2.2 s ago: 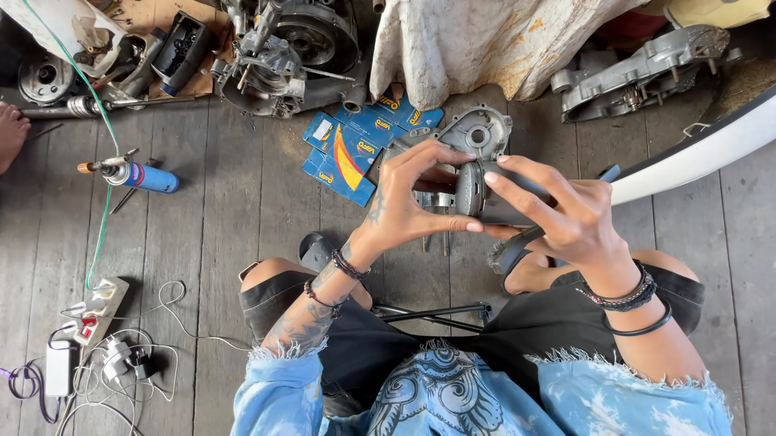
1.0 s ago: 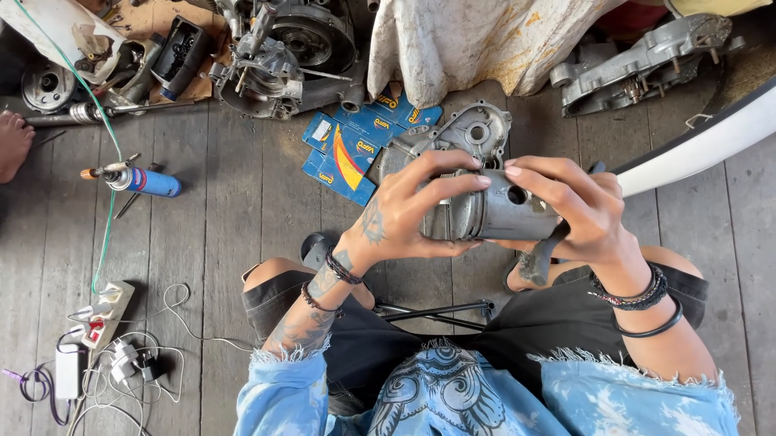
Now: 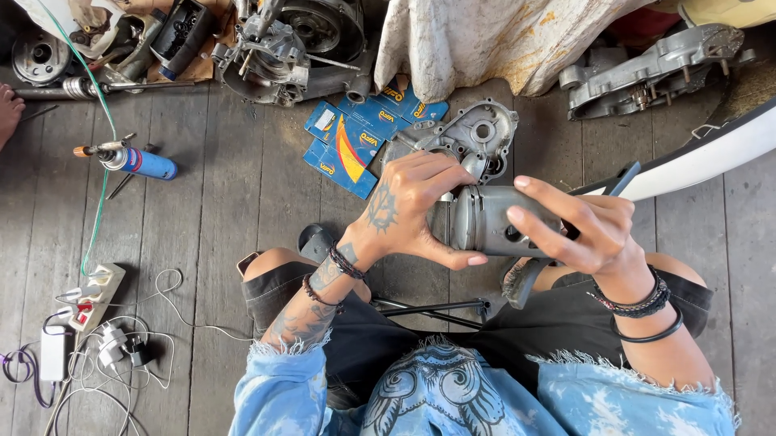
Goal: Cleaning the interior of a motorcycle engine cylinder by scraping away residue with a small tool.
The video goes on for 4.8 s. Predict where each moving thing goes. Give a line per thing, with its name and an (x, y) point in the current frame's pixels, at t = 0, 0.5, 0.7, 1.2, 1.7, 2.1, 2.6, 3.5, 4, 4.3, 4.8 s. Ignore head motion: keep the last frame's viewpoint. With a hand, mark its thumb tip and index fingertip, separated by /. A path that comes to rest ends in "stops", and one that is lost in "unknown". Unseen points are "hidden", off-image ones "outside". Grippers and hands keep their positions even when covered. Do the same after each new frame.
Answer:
silver metal piston: (509, 220) (515, 217) (517, 216) (498, 198) (465, 169) (478, 183) (477, 196) (476, 195) (474, 195) stops
small dark scrubbing brush: (561, 239) (587, 250) (582, 247) (580, 196) (562, 175) (538, 188) (544, 200) (538, 204) (523, 214) stops
left hand: (489, 264)/(471, 190) (492, 259)/(475, 185) (492, 260)/(481, 184) (491, 236)/(483, 163) (431, 151)/(477, 122) (489, 214)/(491, 147) (491, 218)/(497, 163) (479, 218)/(497, 165) (469, 217)/(494, 166) stops
right hand: (514, 227)/(509, 210) (540, 268)/(579, 174) (524, 239)/(541, 174) (541, 263)/(557, 140) (554, 180)/(553, 172) (527, 190)/(524, 185) (523, 212)/(521, 202) (515, 212)/(512, 204) (502, 222)/(506, 221) (499, 215)/(505, 215) (500, 219)/(511, 222)

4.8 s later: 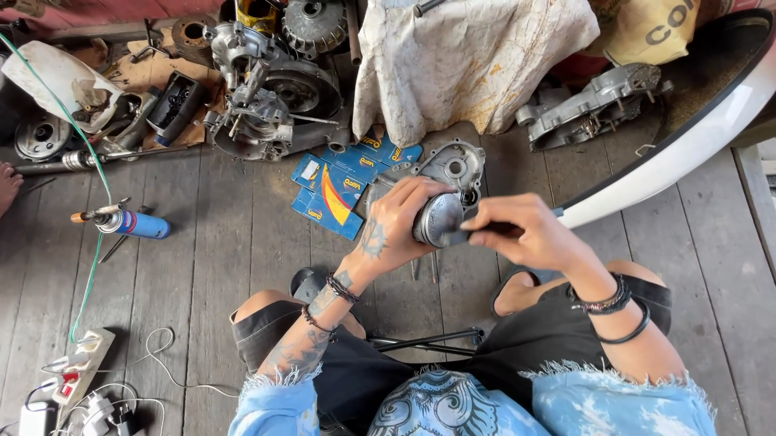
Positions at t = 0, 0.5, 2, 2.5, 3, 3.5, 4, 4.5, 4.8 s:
silver metal piston: (438, 219) (439, 217) (431, 198) (428, 196) (430, 200) (431, 202) (427, 197) stops
small dark scrubbing brush: (485, 230) (497, 211) (483, 195) (483, 186) (475, 216) (483, 189) (474, 219) (482, 186) (478, 192)
left hand: (440, 234)/(453, 192) (438, 236)/(448, 192) (436, 200)/(439, 170) (425, 197)/(435, 167) (423, 196)/(439, 170) (419, 201)/(441, 171) (417, 195)/(436, 168) (421, 199)/(440, 171) (416, 201)/(431, 171)
right hand: (464, 236)/(474, 238) (472, 216)/(484, 218) (468, 198)/(473, 200) (472, 185)/(476, 189) (450, 214)/(456, 215) (470, 185)/(472, 191) (452, 214)/(456, 218) (468, 182)/(471, 189) (463, 191)/(469, 196)

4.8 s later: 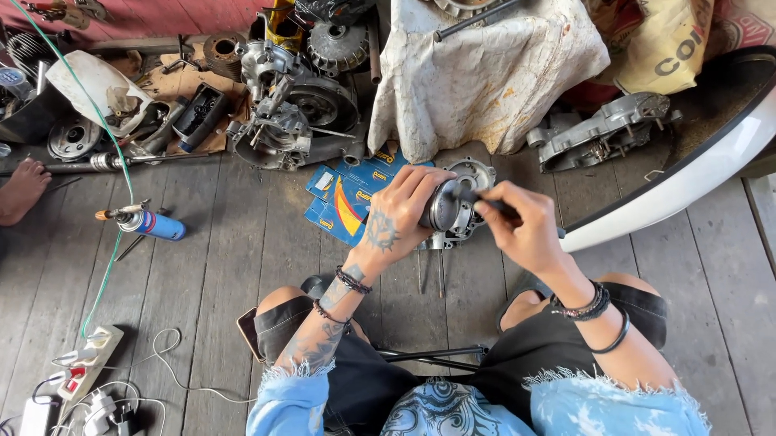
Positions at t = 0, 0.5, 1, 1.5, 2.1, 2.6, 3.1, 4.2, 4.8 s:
small dark scrubbing brush: (491, 203) (488, 224) (490, 205) (485, 226) (494, 206) (478, 234) (493, 202) (479, 205) (477, 222)
left hand: (430, 210)/(447, 181) (438, 206)/(444, 176) (441, 212)/(443, 170) (442, 213)/(439, 177) (441, 212)/(445, 176) (438, 212)/(439, 174) (447, 214)/(450, 180) (438, 213)/(448, 181) (441, 207)/(447, 179)
right hand: (476, 202)/(482, 208) (462, 219)/(468, 227) (478, 205)/(484, 210) (465, 222)/(474, 229) (480, 203)/(484, 209) (461, 230)/(468, 234) (488, 199)/(486, 203) (479, 208)/(476, 203) (470, 225)/(466, 218)

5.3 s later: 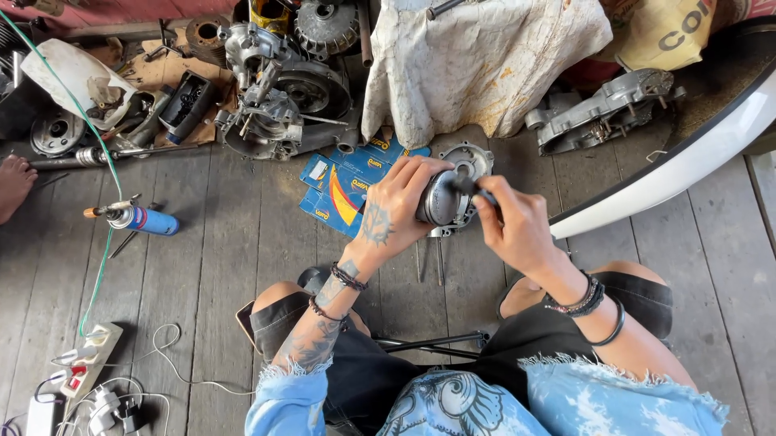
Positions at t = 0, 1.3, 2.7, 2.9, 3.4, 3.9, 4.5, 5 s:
silver metal piston: (439, 197) (446, 203) (444, 218) (446, 216) (444, 211) (413, 188) (434, 157) (444, 163)
small dark scrubbing brush: (483, 195) (472, 226) (497, 205) (474, 232) (524, 176) (547, 161) (521, 177) (496, 193)
left hand: (440, 206)/(449, 172) (438, 198)/(453, 177) (441, 232)/(459, 179) (444, 222)/(459, 177) (451, 238)/(466, 170) (382, 149)/(430, 156) (420, 151)/(437, 163) (433, 167)/(439, 165)
right hand: (480, 196)/(475, 192) (465, 227)/(459, 221) (489, 204)/(484, 200) (465, 232)/(457, 226) (511, 176)/(512, 172) (539, 163)/(547, 147) (512, 182)/(527, 167) (487, 196)/(480, 186)

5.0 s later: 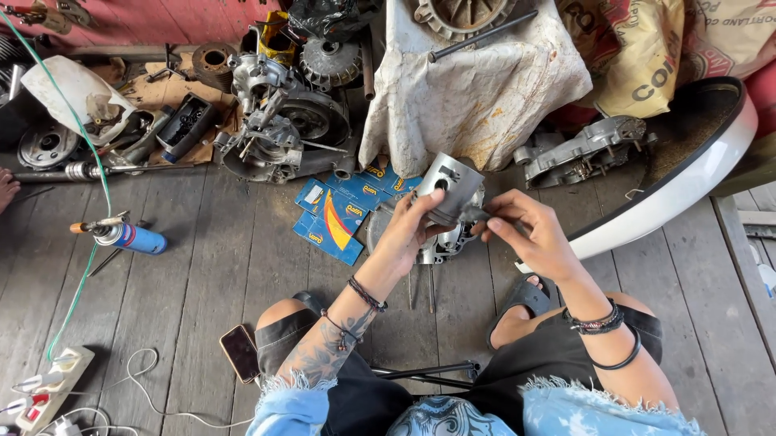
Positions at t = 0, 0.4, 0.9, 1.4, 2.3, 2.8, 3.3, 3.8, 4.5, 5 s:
silver metal piston: (447, 190) (454, 203) (451, 198) (459, 200) (465, 204) (467, 208) (463, 204) (469, 208) (461, 210) (461, 206)
small dark scrubbing brush: (497, 220) (499, 217) (483, 228) (494, 228) (513, 221) (505, 231) (498, 233) (516, 219) (512, 225) (497, 237)
left hand: (438, 194)/(441, 192) (465, 225)/(447, 188) (458, 224)/(445, 188) (466, 228)/(453, 190) (467, 234)/(451, 198) (471, 236)/(461, 194) (469, 229)/(456, 193) (467, 231)/(461, 202) (457, 230)/(452, 201) (465, 226)/(453, 184)
right hand: (489, 223)/(482, 213) (486, 231)/(486, 224) (480, 237)/(480, 229) (489, 239)/(487, 229) (506, 225)/(511, 221) (501, 239)/(501, 230) (491, 242)/(494, 236) (511, 226)/(511, 223) (509, 226)/(509, 224) (495, 240)/(499, 231)

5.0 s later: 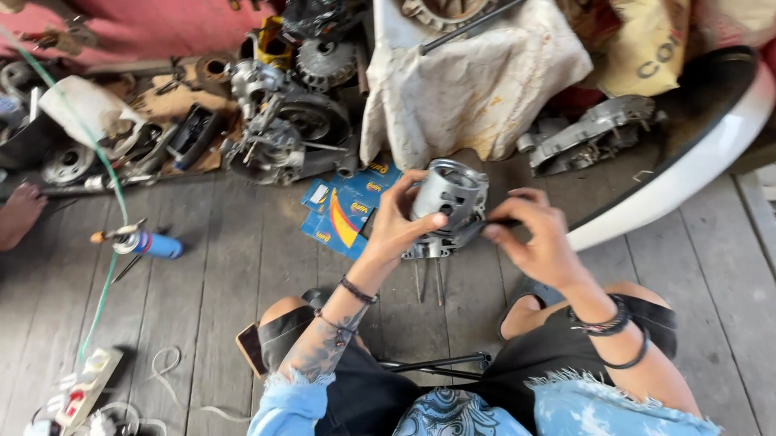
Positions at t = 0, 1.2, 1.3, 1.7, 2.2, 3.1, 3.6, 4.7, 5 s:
small dark scrubbing brush: (487, 226) (500, 220) (487, 232) (491, 225) (480, 232) (489, 215) (477, 229) (492, 218) (497, 207)
left hand: (450, 217)/(439, 176) (426, 207)/(452, 165) (416, 189)/(440, 163) (441, 215)/(438, 167) (444, 220)/(436, 169) (442, 218)/(435, 164) (444, 221)/(434, 164) (456, 230)/(444, 179) (454, 230)/(438, 181)
right hand: (486, 230)/(489, 221) (494, 220)/(498, 219) (479, 235)/(482, 230) (488, 230)/(490, 219) (474, 236)/(479, 227) (488, 219)/(488, 209) (473, 235)/(475, 225) (486, 219)/(491, 214) (495, 210)/(500, 202)

